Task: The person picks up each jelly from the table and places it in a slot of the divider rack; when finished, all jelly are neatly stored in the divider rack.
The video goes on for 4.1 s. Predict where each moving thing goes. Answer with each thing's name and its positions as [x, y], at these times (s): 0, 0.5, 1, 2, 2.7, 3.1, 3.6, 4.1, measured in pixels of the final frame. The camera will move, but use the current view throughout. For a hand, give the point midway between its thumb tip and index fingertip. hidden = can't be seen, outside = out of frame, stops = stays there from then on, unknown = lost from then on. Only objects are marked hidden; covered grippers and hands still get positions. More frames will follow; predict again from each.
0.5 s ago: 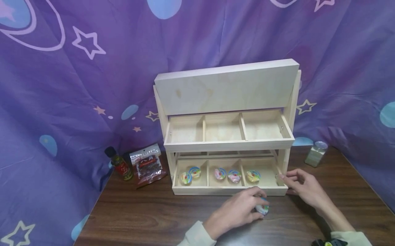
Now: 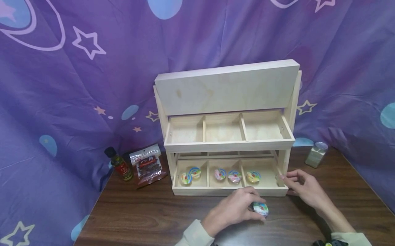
small jelly cup with rainbow lid: [260, 209] [268, 205] [266, 188] [268, 177] stops
left hand: [269, 208] [275, 204] [274, 189] [275, 178] [274, 179] [273, 179] [269, 174] [270, 174]

